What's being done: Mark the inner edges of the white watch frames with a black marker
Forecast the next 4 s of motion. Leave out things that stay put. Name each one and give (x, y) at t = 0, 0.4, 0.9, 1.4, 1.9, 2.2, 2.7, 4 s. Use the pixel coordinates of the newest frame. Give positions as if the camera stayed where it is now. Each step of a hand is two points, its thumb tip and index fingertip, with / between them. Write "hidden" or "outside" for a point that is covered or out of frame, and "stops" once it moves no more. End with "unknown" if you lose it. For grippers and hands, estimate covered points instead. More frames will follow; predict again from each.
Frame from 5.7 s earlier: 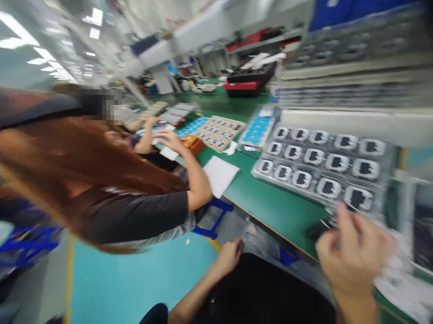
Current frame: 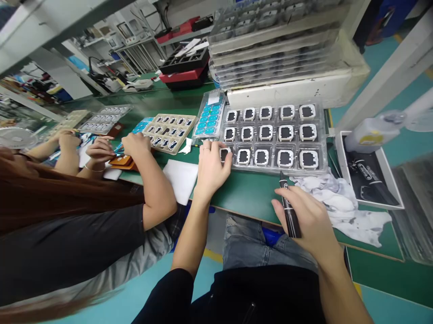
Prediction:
black marker: (289, 207) (298, 217) (328, 235) (289, 230) (288, 230) (285, 229) stops
white watch frame: (225, 156) (247, 194) (258, 196) (256, 199) stops
left hand: (196, 150)/(192, 147) (216, 183)/(210, 180) (233, 202)/(224, 183) (235, 208)/(229, 188) (241, 211)/(231, 191) (240, 208)/(232, 193) (238, 208)/(233, 193) (237, 206)/(232, 193)
right hand: (242, 199)/(241, 192) (246, 200)/(244, 194) (261, 207)/(271, 197) (238, 204)/(246, 206) (238, 204)/(243, 210) (239, 203)/(242, 211) (238, 201)/(241, 208) (238, 199)/(237, 205)

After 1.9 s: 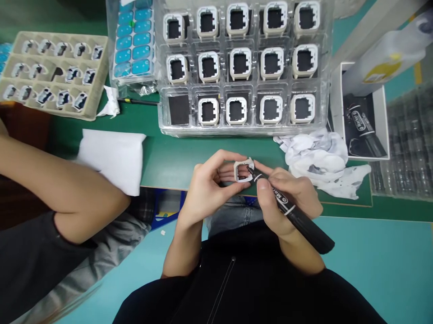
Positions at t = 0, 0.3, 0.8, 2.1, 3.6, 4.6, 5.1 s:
black marker: (294, 212) (292, 212) (290, 209) (291, 211) (293, 210) (291, 212) (275, 224)
left hand: (227, 186)/(212, 161) (225, 182)/(213, 163) (223, 181)/(215, 163) (220, 179)/(214, 163) (228, 185)/(212, 160) (221, 179)/(212, 162) (221, 177)/(215, 162)
right hand: (223, 180)/(232, 190) (225, 179)/(231, 191) (223, 177)/(229, 188) (223, 173)/(224, 184) (224, 173)/(228, 185) (224, 175)/(225, 187) (215, 178)/(217, 199)

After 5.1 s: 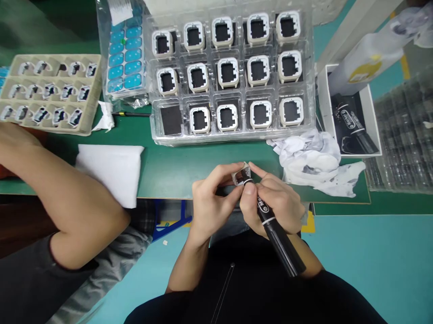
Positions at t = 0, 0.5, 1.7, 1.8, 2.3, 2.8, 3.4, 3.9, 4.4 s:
black marker: (272, 226) (281, 218) (282, 224) (281, 220) (285, 225) (292, 225) (299, 226) (304, 223) (306, 224)
white watch frame: (241, 176) (241, 175) (238, 175) (238, 175) (239, 175) (242, 177) (238, 172) (240, 177) (183, 115)
left hand: (216, 181)/(209, 166) (217, 186)/(209, 166) (215, 183)/(208, 163) (215, 184)/(208, 160) (219, 188)/(209, 158) (222, 193)/(212, 160) (219, 187)/(202, 158) (218, 192)/(200, 161) (148, 129)/(127, 98)
right hand: (210, 182)/(213, 203) (215, 180)/(219, 200) (216, 187)/(224, 207) (217, 185)/(222, 198) (219, 189)/(228, 211) unknown

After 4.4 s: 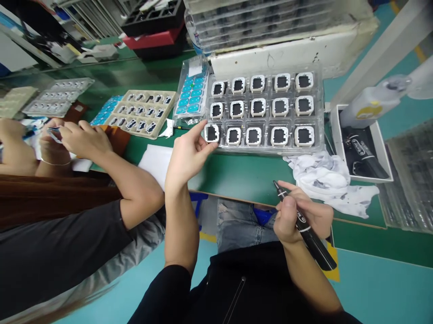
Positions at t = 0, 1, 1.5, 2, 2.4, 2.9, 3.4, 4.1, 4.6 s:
black marker: (306, 228) (300, 225) (299, 224) (298, 223) (285, 203) (283, 205) (283, 204) (283, 205) (277, 215)
white watch frame: (233, 136) (231, 132) (231, 157) (250, 170) (248, 173) (249, 175) stops
left hand: (184, 142)/(174, 120) (206, 140)/(202, 139) (232, 175)/(212, 156) (228, 178)/(229, 150) (234, 187)/(225, 164) (232, 182)/(226, 167) (231, 182)/(227, 167) (229, 182)/(225, 169) (227, 183)/(225, 169)

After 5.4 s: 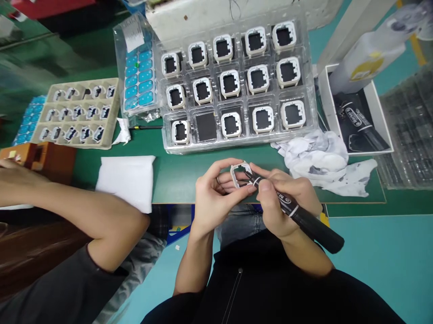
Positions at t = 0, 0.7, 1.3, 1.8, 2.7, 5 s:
black marker: (295, 212) (299, 219) (304, 221) (313, 220) (265, 193) (249, 167)
white watch frame: (242, 175) (244, 175) (247, 175) (256, 176) (238, 175) (242, 140)
stained white rag: (322, 163) (322, 163) (322, 163) (322, 163) (322, 163) (298, 156)
left hand: (229, 188)/(209, 163) (223, 182)/(211, 165) (229, 189)/(211, 162) (231, 187)/(214, 162) (190, 162)/(189, 150) (211, 157)/(203, 152)
right hand: (224, 180)/(229, 200) (232, 187)/(234, 206) (234, 189)/(239, 199) (236, 185)/(241, 188) (216, 183)/(197, 166) (281, 153)/(275, 146)

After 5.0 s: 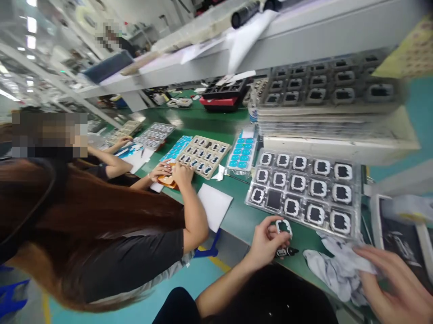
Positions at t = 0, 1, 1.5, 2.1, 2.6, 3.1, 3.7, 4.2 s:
black marker: (286, 253) (273, 292) (275, 297) (276, 297) (276, 296) (276, 295) (279, 297) (275, 296)
white watch frame: (283, 229) (278, 263) (279, 266) (280, 266) (281, 266) (282, 266) (285, 266) (281, 268)
stained white rag: (340, 266) outside outside outside outside outside outside outside
left hand: (258, 232)/(249, 219) (248, 231)/(240, 219) (249, 233)/(242, 220) (248, 233)/(243, 221) (248, 232)/(243, 220) (247, 232)/(243, 220) (250, 235)/(244, 220) (249, 235)/(244, 221)
right hand: (314, 257)/(310, 249) outside (417, 207)/(429, 234) (404, 217)/(416, 221) (410, 218)/(410, 210) (412, 218)/(408, 223) (419, 221)/outside outside

